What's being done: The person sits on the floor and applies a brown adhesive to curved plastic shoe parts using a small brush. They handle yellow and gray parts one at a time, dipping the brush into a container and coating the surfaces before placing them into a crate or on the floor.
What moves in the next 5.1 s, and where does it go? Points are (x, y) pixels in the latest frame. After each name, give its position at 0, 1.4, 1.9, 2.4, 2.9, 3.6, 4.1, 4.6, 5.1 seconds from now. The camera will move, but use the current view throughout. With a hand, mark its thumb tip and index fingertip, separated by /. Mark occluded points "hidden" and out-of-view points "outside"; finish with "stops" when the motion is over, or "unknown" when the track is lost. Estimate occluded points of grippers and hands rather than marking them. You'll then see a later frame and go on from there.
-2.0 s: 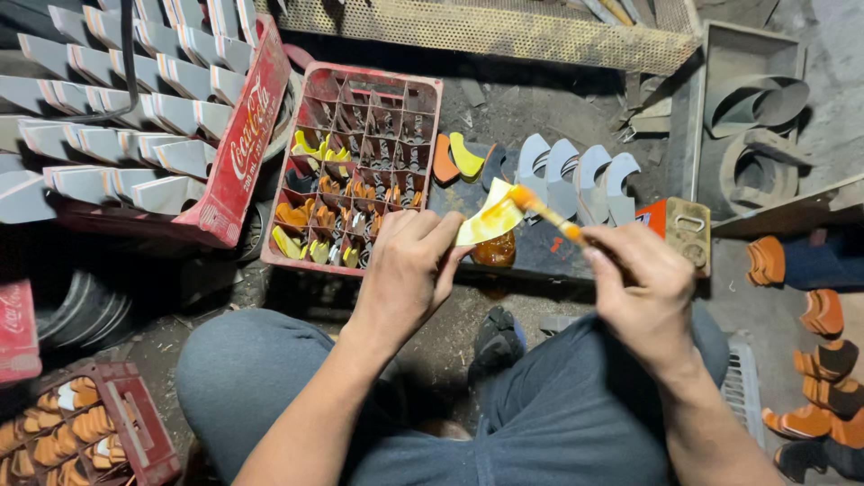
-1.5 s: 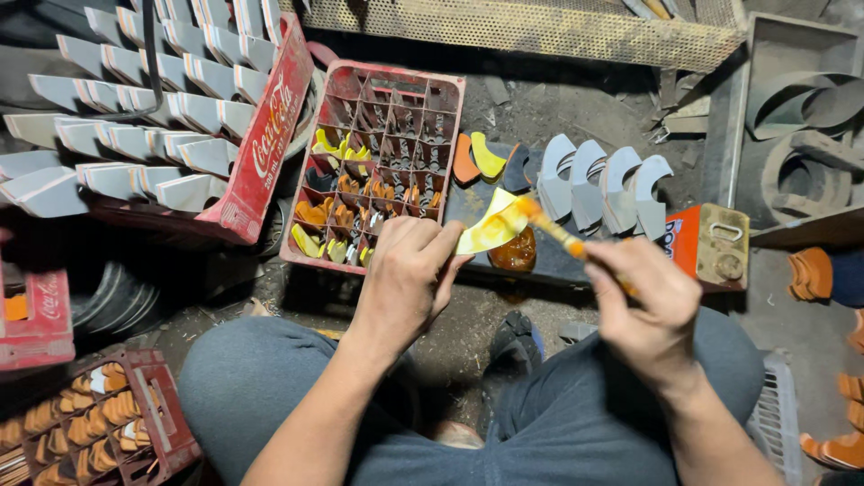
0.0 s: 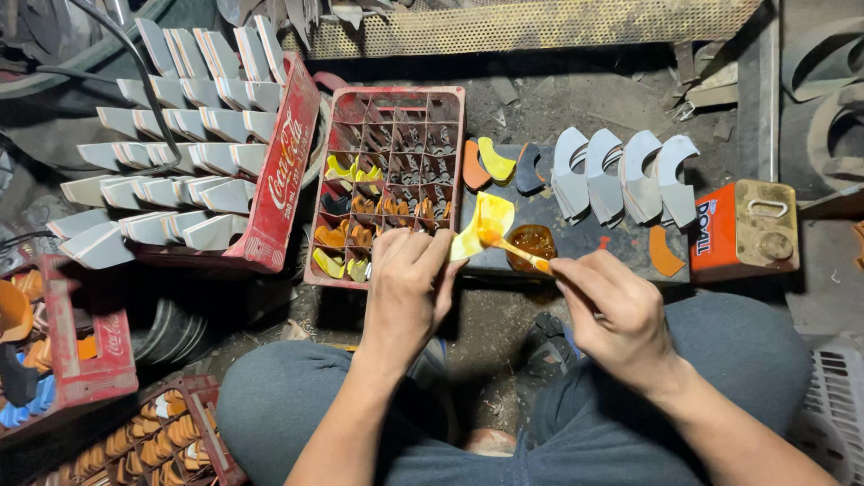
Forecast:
small glue-coated brush: (537, 262) (540, 252) (558, 232) (529, 263) (543, 245) (551, 239) (522, 266) (554, 235) (545, 254)
right hand: (569, 278)/(564, 258) (563, 268)/(560, 249) (576, 255)/(572, 237) (559, 276)/(553, 255) (560, 270)/(555, 248) (564, 265)/(560, 245) (554, 276)/(549, 255) (575, 253)/(571, 240) (569, 269)/(566, 252)

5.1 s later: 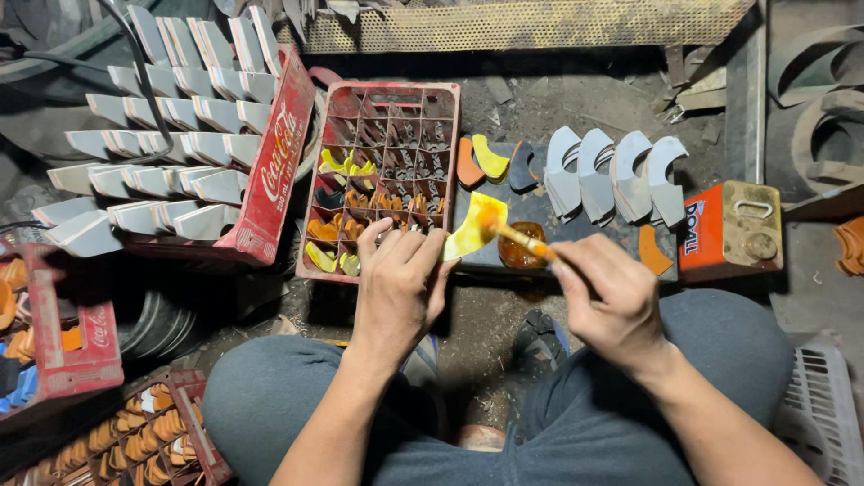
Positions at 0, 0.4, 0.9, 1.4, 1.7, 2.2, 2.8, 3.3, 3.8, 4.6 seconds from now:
yellow curved shoe part: (477, 227) (488, 239) (481, 227) (470, 224) (467, 224) (470, 224) (457, 223) (451, 218) (454, 221) (461, 223)
small glue-coated brush: (537, 248) (605, 192) (540, 247) (519, 259) (514, 258) (533, 238) (524, 241) (514, 251) (536, 234) (532, 231)
left hand: (449, 263)/(446, 233) (448, 272)/(449, 241) (463, 257)/(491, 276) (454, 254)/(481, 273) (454, 254)/(478, 272) (457, 254)/(479, 270) (447, 252)/(473, 265) (440, 251)/(468, 260) (443, 252)/(471, 262) (447, 255)/(471, 266)
right hand: (560, 264)/(558, 247) (629, 216)/(628, 204) (561, 265)/(562, 252) (544, 275)/(540, 257) (537, 272)/(535, 254) (548, 259)/(547, 245) (541, 261)/(541, 246) (536, 270)/(535, 255) (550, 258)/(552, 243) (544, 253)/(546, 238)

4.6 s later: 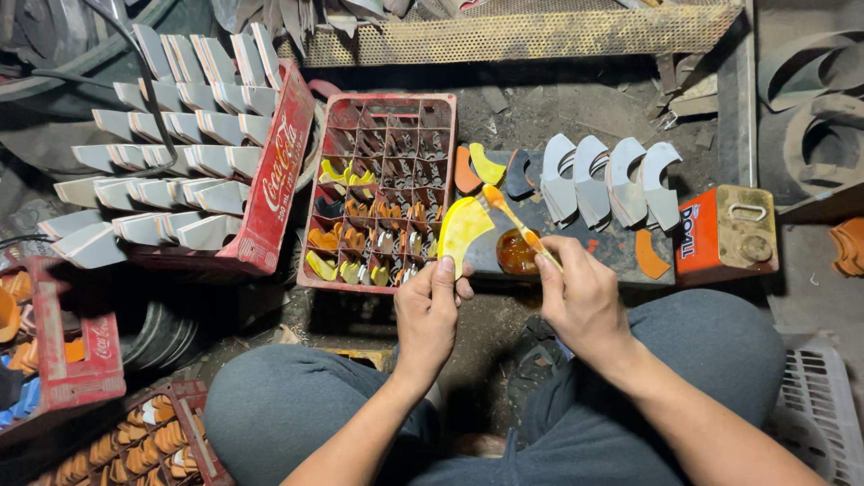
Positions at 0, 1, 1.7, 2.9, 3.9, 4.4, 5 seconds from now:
yellow curved shoe part: (459, 229) (463, 235) (456, 223) (463, 231) (464, 266) (470, 299) (476, 297)
small glue-coated brush: (529, 236) (606, 185) (520, 241) (520, 242) (499, 197) (495, 225) (500, 225)
left hand: (446, 261)/(470, 272) (449, 264)/(470, 277) (443, 254)/(467, 264) (467, 266)/(499, 254) (439, 318)/(437, 227) (431, 323)/(438, 292) (434, 318)/(447, 280)
right hand: (542, 258)/(543, 243) (626, 214)/(629, 203) (528, 256)/(529, 249) (494, 271)/(489, 270) (508, 242)/(505, 245) (503, 274)/(506, 272) (511, 270)/(508, 276)

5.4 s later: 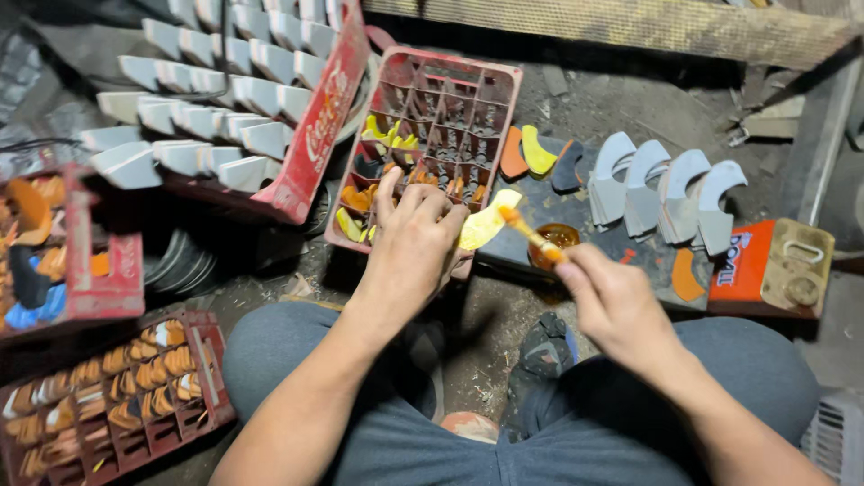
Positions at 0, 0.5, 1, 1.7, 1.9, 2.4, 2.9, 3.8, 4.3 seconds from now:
yellow curved shoe part: (486, 223) (495, 215) (497, 217) (497, 222) (497, 224) (499, 222) (502, 221) (485, 203) (481, 226)
small glue-coated brush: (548, 250) (560, 241) (556, 242) (556, 235) (555, 237) (537, 242) (553, 216) (587, 208) (571, 221)
left hand: (462, 251)/(463, 214) (469, 240)/(474, 206) (468, 244)/(476, 204) (474, 252)/(479, 210) (473, 251)/(479, 211) (476, 253)/(479, 211) (481, 254)/(482, 212) (475, 226)/(490, 223) (457, 254)/(488, 248)
right hand: (566, 267)/(565, 262) (570, 258)/(568, 255) (574, 255)/(574, 255) (567, 250)/(573, 253) (570, 254)/(566, 253) (547, 252)/(548, 253) (562, 235)/(560, 235) (598, 227)/(586, 230) (585, 239)/(578, 235)

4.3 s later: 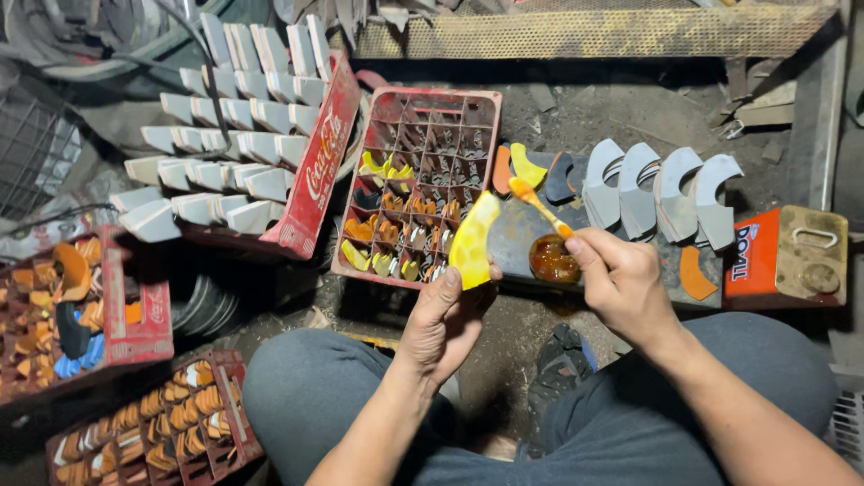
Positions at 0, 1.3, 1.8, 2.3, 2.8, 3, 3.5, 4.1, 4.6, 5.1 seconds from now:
yellow curved shoe part: (473, 243) (478, 253) (483, 255) (480, 256) (478, 253) (477, 247) (480, 249) (458, 243) (474, 253) (483, 262)
small glue-coated brush: (562, 229) (536, 265) (550, 244) (533, 264) (540, 253) (561, 232) (541, 262) (517, 248) (523, 271) (534, 262)
left hand: (451, 272)/(482, 264) (456, 278)/(489, 273) (465, 283)/(500, 282) (463, 282)/(497, 281) (454, 279)/(487, 275) (454, 277)/(489, 274) (459, 277)/(493, 276) (469, 279)/(470, 236) (485, 296)/(487, 247) (509, 324)/(490, 239)
right hand: (577, 246)/(571, 242) (557, 275)/(551, 266) (563, 260)/(559, 256) (548, 279)/(543, 276) (559, 266)/(558, 267) (575, 247)/(571, 247) (563, 272)/(558, 262) (487, 296)/(494, 254) (493, 301)/(500, 266) (507, 308)/(500, 270)

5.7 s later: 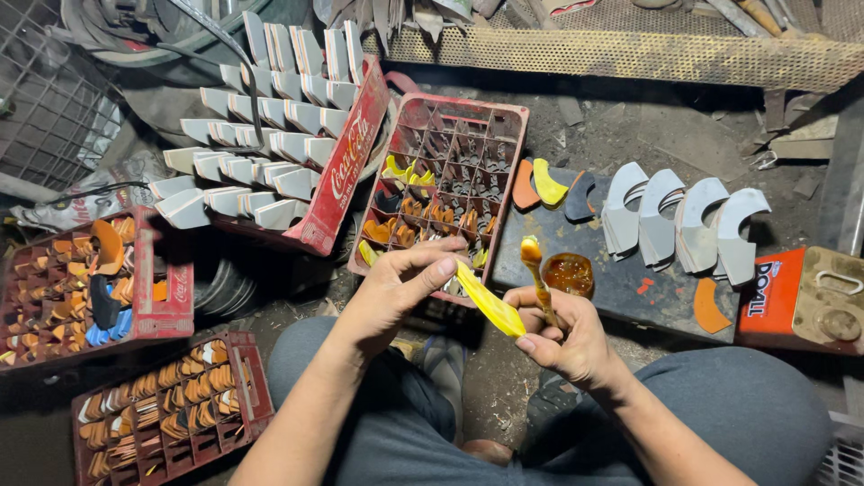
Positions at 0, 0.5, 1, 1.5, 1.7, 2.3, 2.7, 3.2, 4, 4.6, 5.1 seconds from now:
yellow curved shoe part: (489, 302) (473, 298) (419, 165) (429, 161) (427, 162) (433, 179) (432, 183) (429, 182) (429, 181) (434, 185) (435, 188)
small glue-coated brush: (541, 294) (531, 298) (628, 244) (618, 248) (623, 248) (614, 249) (603, 252) (589, 252) (572, 252) (563, 254) (557, 256)
left hand: (448, 267)/(464, 267) (440, 277)/(452, 267) (425, 166)/(420, 150) (432, 160)/(430, 145) (430, 161)/(428, 145) (438, 187)/(439, 170) (433, 196)/(437, 176) (429, 196)/(436, 177) (433, 195)/(436, 177) (434, 193)/(436, 180) (431, 183)/(433, 177)
right hand: (523, 343)/(510, 305) (513, 355)/(493, 286) (642, 267)/(579, 233) (617, 274)/(570, 246) (616, 280)/(574, 247) (605, 279)/(568, 250) (593, 282)/(559, 253) (579, 281)/(553, 257) (563, 289)/(545, 264) (554, 292)/(539, 268) (548, 295)/(536, 273)

